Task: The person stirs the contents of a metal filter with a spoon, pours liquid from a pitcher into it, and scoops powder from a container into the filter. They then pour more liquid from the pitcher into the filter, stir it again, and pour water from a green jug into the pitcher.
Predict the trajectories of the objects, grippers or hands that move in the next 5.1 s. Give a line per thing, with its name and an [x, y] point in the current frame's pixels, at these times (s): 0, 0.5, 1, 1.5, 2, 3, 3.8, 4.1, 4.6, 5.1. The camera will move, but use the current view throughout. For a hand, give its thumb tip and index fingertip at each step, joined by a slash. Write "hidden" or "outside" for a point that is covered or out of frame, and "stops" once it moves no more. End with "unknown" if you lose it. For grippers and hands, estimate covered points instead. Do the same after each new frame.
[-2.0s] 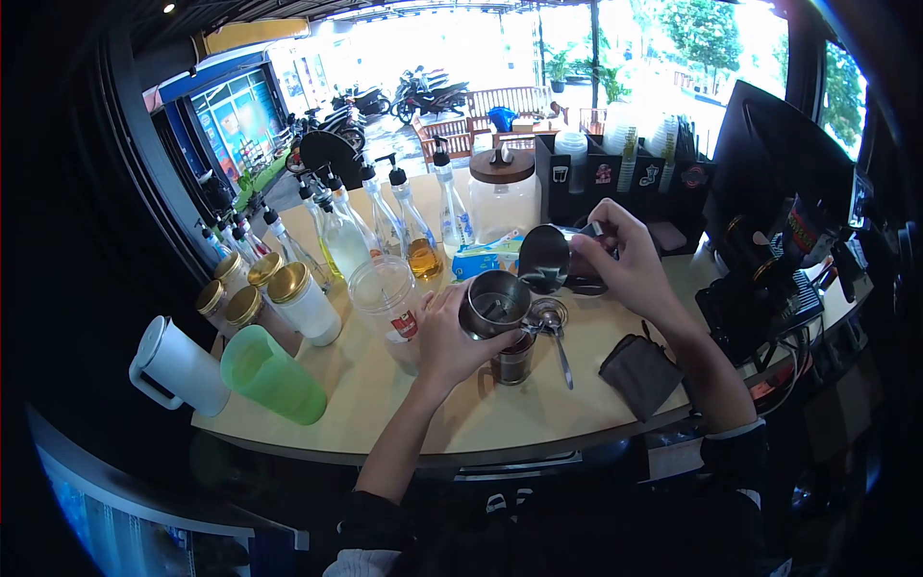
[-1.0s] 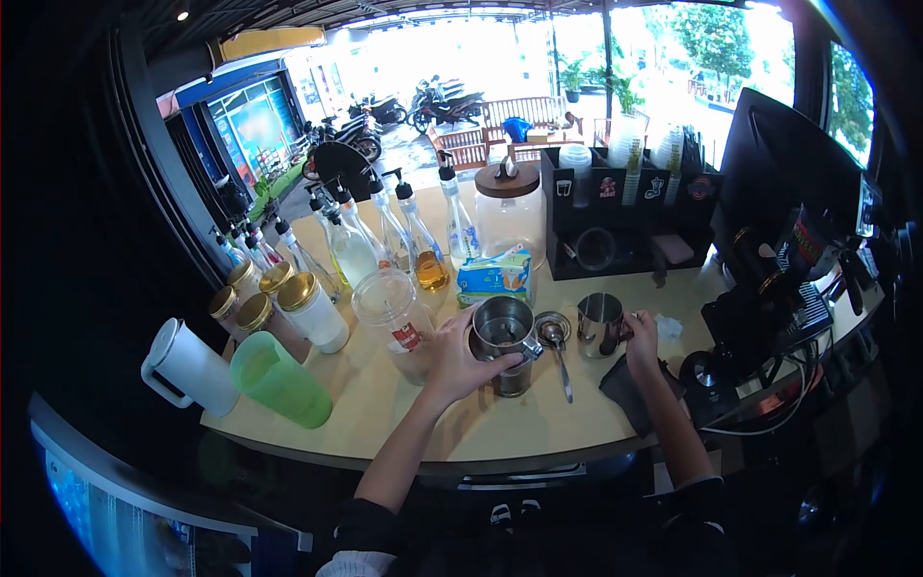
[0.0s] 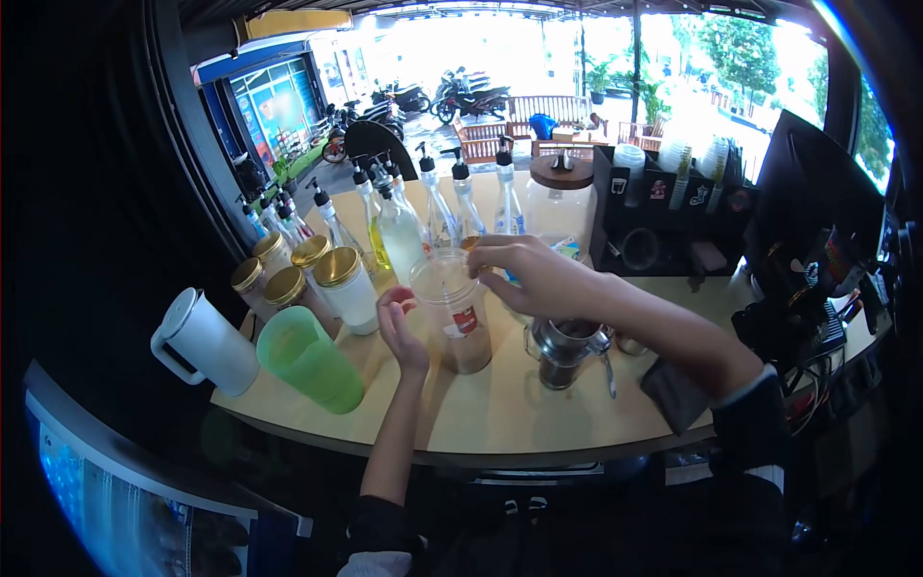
clear plastic powder jar with red label: [454, 312] [451, 316] [472, 313] [476, 315] [476, 315] [476, 317] [472, 313] [462, 310] stops
white plastic spoon: hidden hidden hidden hidden hidden hidden [478, 284] [531, 267] [608, 285] [603, 294]
left hand: [388, 302]/[397, 285] [467, 346]/[434, 291] [485, 362]/[452, 297] [486, 363]/[453, 300] [486, 363]/[453, 299] [489, 364]/[455, 299] [486, 364]/[457, 303] stops
right hand: [484, 278]/[477, 271] [448, 295]/[452, 291] [492, 331]/[485, 320] [485, 326]/[483, 309] [480, 321]/[485, 309] [484, 306]/[478, 308] [517, 268]/[512, 269] [575, 258]/[560, 258] [639, 294]/[629, 284] [636, 314]/[625, 297]

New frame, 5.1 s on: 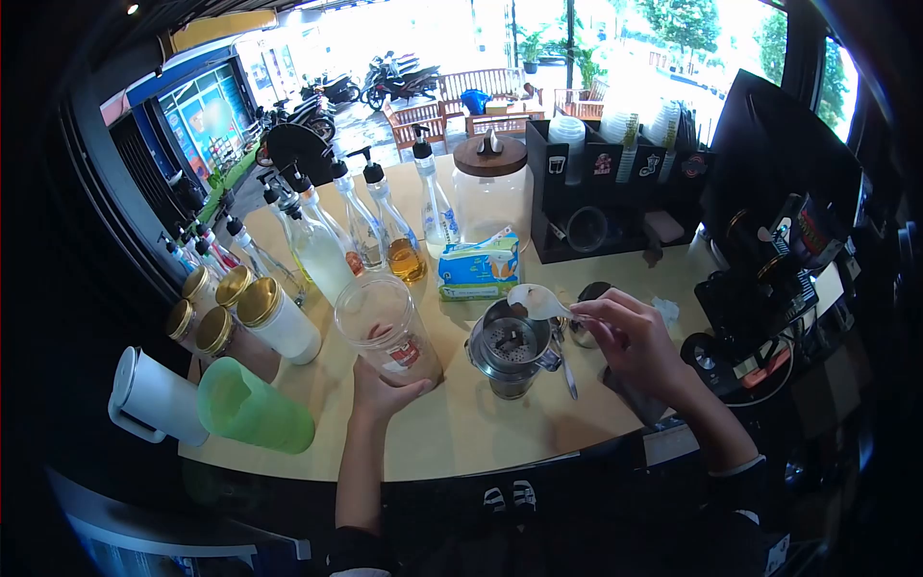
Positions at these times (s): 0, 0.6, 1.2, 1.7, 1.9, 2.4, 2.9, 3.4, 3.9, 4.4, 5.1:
small steel pitcher: [590, 312] [590, 312] [590, 312] [590, 312] [590, 312] [590, 312] [597, 316] [597, 316] [605, 308] [568, 285] [545, 281]
white plastic spoon: [548, 306] [547, 332] [419, 295] hidden hidden hidden hidden hidden hidden hidden hidden
left hand: [425, 382]/[389, 328] [428, 377]/[398, 333] [428, 383]/[381, 324] [413, 382]/[372, 324] [400, 374]/[352, 332] [510, 366]/[475, 301] [520, 370]/[495, 311] [501, 370]/[484, 300] [518, 375]/[496, 314] stops
right hand: [590, 324]/[575, 307] [590, 359]/[574, 337] [491, 307]/[457, 286] [471, 304]/[444, 286] [608, 277]/[607, 258] [633, 309]/[628, 315] [625, 319]/[623, 326] [628, 322]/[624, 325] [641, 299]/[642, 300] [586, 271]/[604, 260] [548, 278]/[566, 260]

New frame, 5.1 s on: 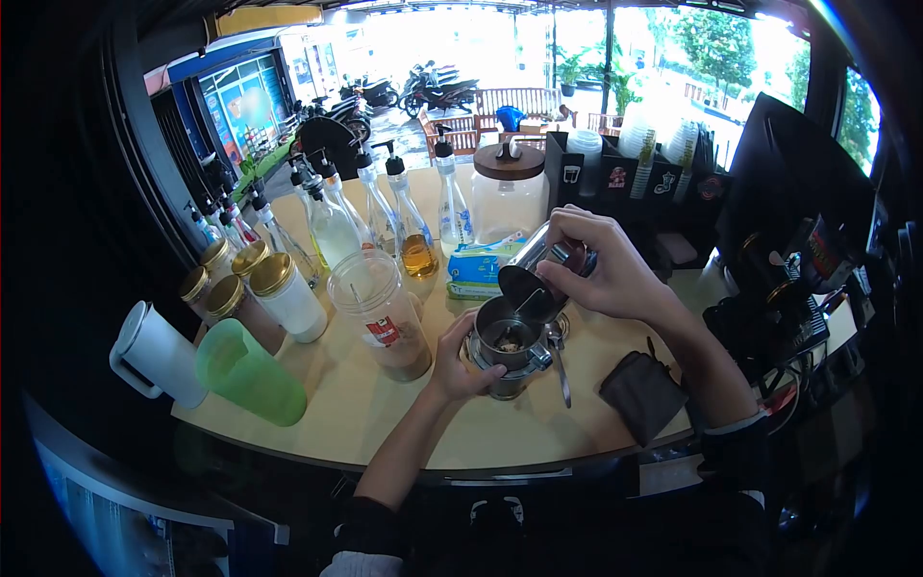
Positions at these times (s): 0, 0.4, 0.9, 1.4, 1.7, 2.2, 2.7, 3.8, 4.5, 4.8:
small steel pitcher: [542, 274] [540, 277] [549, 274] [540, 269] [539, 269] [535, 270] [532, 272] [328, 383] [364, 401] [361, 401]
left hand: [504, 366]/[493, 311] [505, 365]/[494, 310] [504, 364]/[494, 309] [506, 365]/[496, 310] [505, 366]/[495, 311] [506, 366]/[495, 310] [506, 366]/[494, 308] [262, 408]/[208, 394] [263, 385]/[219, 351] [269, 396]/[218, 344]
right hand: [541, 265]/[561, 250] [542, 269]/[555, 247] [550, 266]/[560, 245] [542, 260]/[558, 243] [540, 260]/[556, 243] [537, 259]/[551, 239] [537, 266]/[548, 247] [321, 358]/[341, 365] [377, 389]/[376, 397] [374, 389]/[378, 399]

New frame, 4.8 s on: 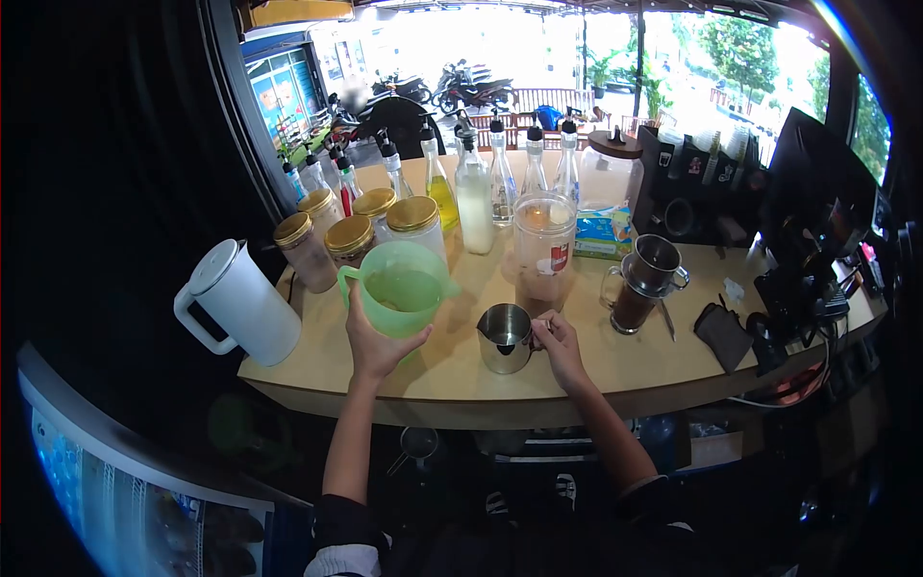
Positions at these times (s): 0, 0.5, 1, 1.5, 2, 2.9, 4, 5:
small steel pitcher: [505, 338] [505, 338] [506, 338] [506, 338] [506, 337] hidden [505, 338] [699, 330]
green plastic jug: [401, 291] [421, 293] [422, 292] [415, 286] [412, 284] [415, 284] [416, 294] [453, 284]
left hand: [426, 324]/[366, 269] [432, 328]/[385, 263] [429, 326]/[386, 262] [421, 322]/[380, 256] [416, 320]/[374, 253] [419, 321]/[374, 251] [446, 314]/[395, 273] [642, 299]/[638, 272]

